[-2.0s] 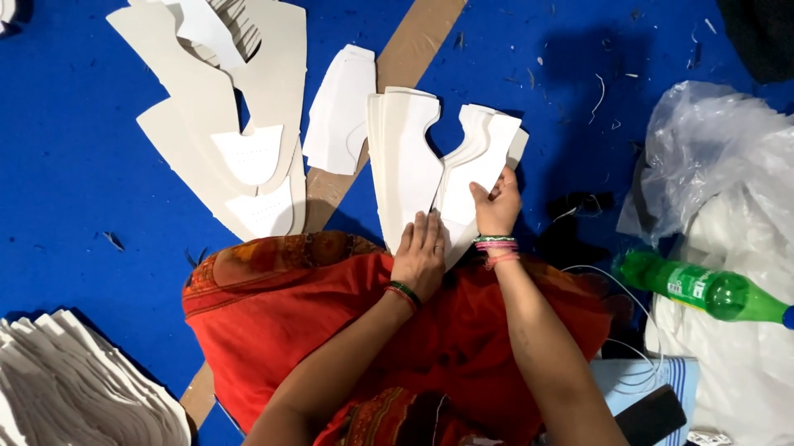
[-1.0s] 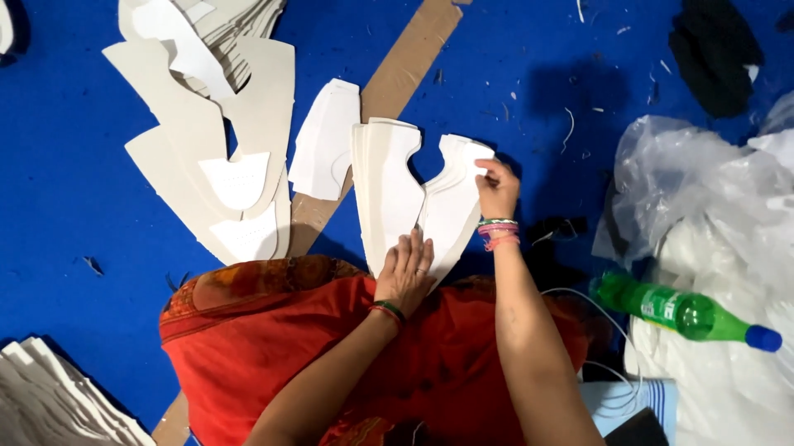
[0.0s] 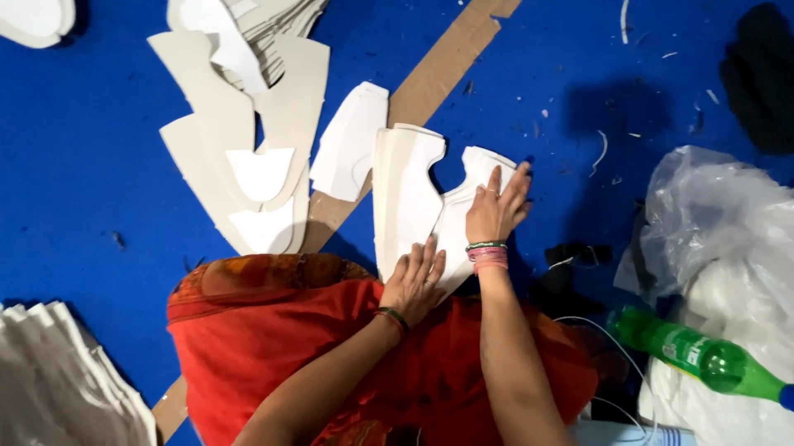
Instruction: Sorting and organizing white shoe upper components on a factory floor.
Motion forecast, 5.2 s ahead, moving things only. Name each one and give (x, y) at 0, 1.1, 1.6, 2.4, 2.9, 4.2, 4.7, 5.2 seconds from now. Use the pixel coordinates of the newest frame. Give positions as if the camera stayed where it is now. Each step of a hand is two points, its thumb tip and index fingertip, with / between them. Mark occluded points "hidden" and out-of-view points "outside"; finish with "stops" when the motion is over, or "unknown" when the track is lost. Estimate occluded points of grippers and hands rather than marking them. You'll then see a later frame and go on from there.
beige shoe upper with white toe patch: (248, 120) (287, 114) (454, 203) (435, 213) (448, 219) stops
white curved lining piece: (350, 141) (350, 141) (350, 141) (357, 125) (439, 235) (428, 201) stops
left hand: (442, 290)/(439, 249) (284, 122)/(268, 121) (407, 212)/(386, 167) (360, 159)/(340, 136) (396, 198)/(407, 198) (405, 199)/(404, 186) (406, 197)/(404, 184) (414, 199)/(404, 185)
right hand: (478, 187)/(497, 166) (422, 223)/(457, 201) (479, 228)/(479, 209) (447, 243)/(489, 225) (465, 244)/(450, 225) (420, 273)/(428, 249) (416, 270)/(427, 245) (415, 273)/(420, 241)

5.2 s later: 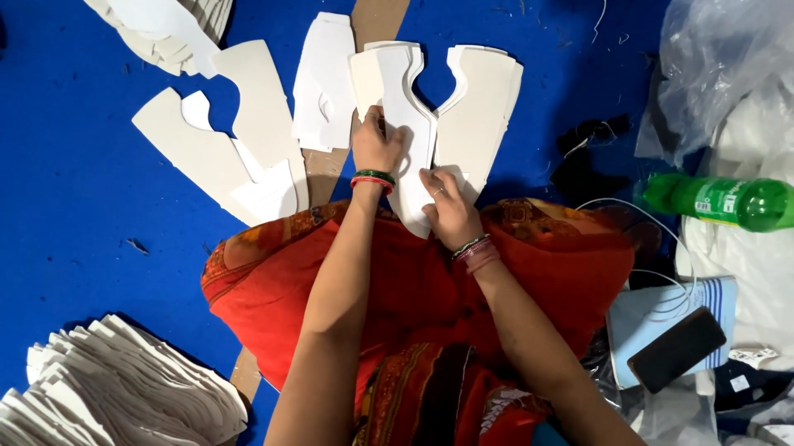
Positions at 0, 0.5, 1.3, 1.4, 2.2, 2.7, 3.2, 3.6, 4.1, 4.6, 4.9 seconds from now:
white curved lining piece: (408, 123) (410, 119) (407, 128) (407, 127) (411, 133) (400, 102) stops
white curved lining piece: (324, 82) (324, 82) (324, 82) (324, 82) (324, 82) (324, 82) (324, 82) (324, 82) (324, 82) (324, 82) (337, 67)
left hand: (401, 129)/(387, 117) (405, 124)/(391, 115) (391, 71)/(389, 65) (391, 70)/(386, 63) (404, 79)/(402, 61) (342, 79)/(320, 64) (323, 66)/(310, 52) (331, 54)/(301, 40) (311, 33)/(298, 28) (327, 47)/(309, 38) (330, 46)/(291, 12)
right hand: (425, 206)/(421, 171) (425, 204)/(421, 169) (427, 212)/(423, 176) (426, 213)/(423, 175) (427, 215)/(424, 176) (429, 209)/(425, 167) (421, 207)/(417, 165) (420, 195)/(416, 151) (417, 192)/(415, 150) (423, 193)/(419, 150) (425, 189)/(422, 150)

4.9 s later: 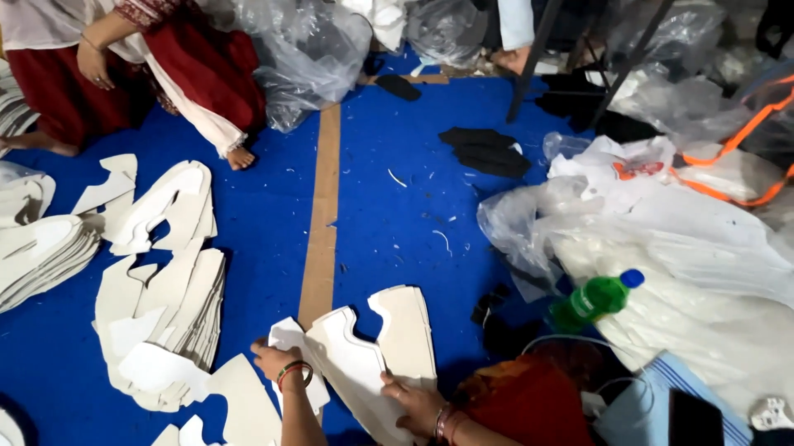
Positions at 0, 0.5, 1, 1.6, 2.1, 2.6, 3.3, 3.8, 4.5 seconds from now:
white curved lining piece: (295, 359) (299, 367) (297, 362) (293, 367) (265, 350) (402, 315) (387, 322) (377, 339) (370, 337)
left hand: (297, 349)/(267, 340) (290, 358)/(278, 355) (304, 346)/(275, 357) (299, 342)/(286, 345) (279, 329)/(280, 323) (365, 397)/(364, 372) (390, 410)/(385, 389) stops
right hand: (399, 424)/(384, 391) (399, 430)/(383, 395) (404, 429)/(387, 393) (399, 438)/(384, 402) (401, 413)/(389, 391) (417, 333)/(411, 319) (405, 347)/(406, 330) (402, 354)/(402, 341) (395, 356)/(399, 344)

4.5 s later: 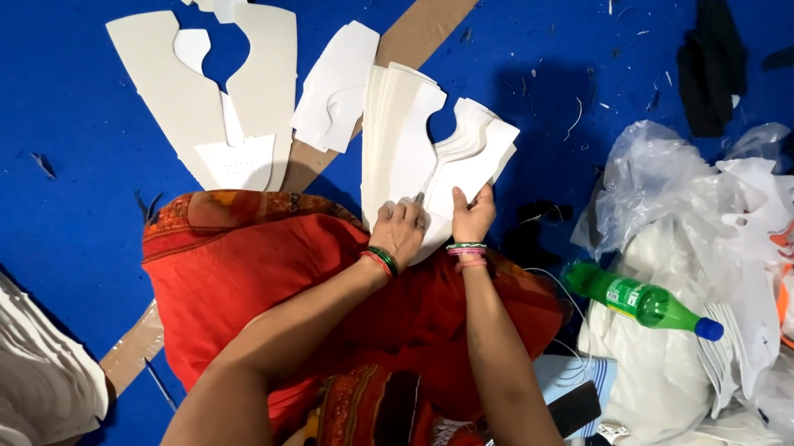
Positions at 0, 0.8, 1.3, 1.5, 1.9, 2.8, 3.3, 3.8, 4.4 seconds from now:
beige shoe upper with white toe patch: (437, 167) (437, 167) (437, 167) (437, 167) (437, 167) (437, 167) (437, 167) (437, 167) (398, 139)
white curved lining piece: (414, 149) (414, 149) (414, 149) (414, 149) (414, 149) (414, 149) (414, 149) (414, 149) (387, 106)
white curved lining piece: (474, 168) (472, 177) (467, 172) (463, 177) (456, 185) (474, 177) (474, 177) (474, 177) (450, 132)
stack of lined shoe uppers: (431, 165) (431, 165) (431, 165) (431, 165) (431, 165) (431, 165) (431, 165) (431, 165) (400, 142)
left hand: (410, 232)/(417, 208) (412, 233)/(425, 207) (412, 234)/(421, 210) (425, 230)/(427, 215) (414, 233)/(418, 219) (418, 228)/(425, 222) (416, 227)/(427, 217) (418, 219)/(429, 208) (380, 164)/(325, 113)
right hand: (455, 190)/(468, 184) (469, 173)/(485, 164) (470, 169)/(484, 160) (465, 169)/(493, 151) (481, 158)/(486, 145) (446, 161)/(492, 148) (442, 182)/(481, 172) (436, 191)/(477, 190) (413, 162)/(458, 156)

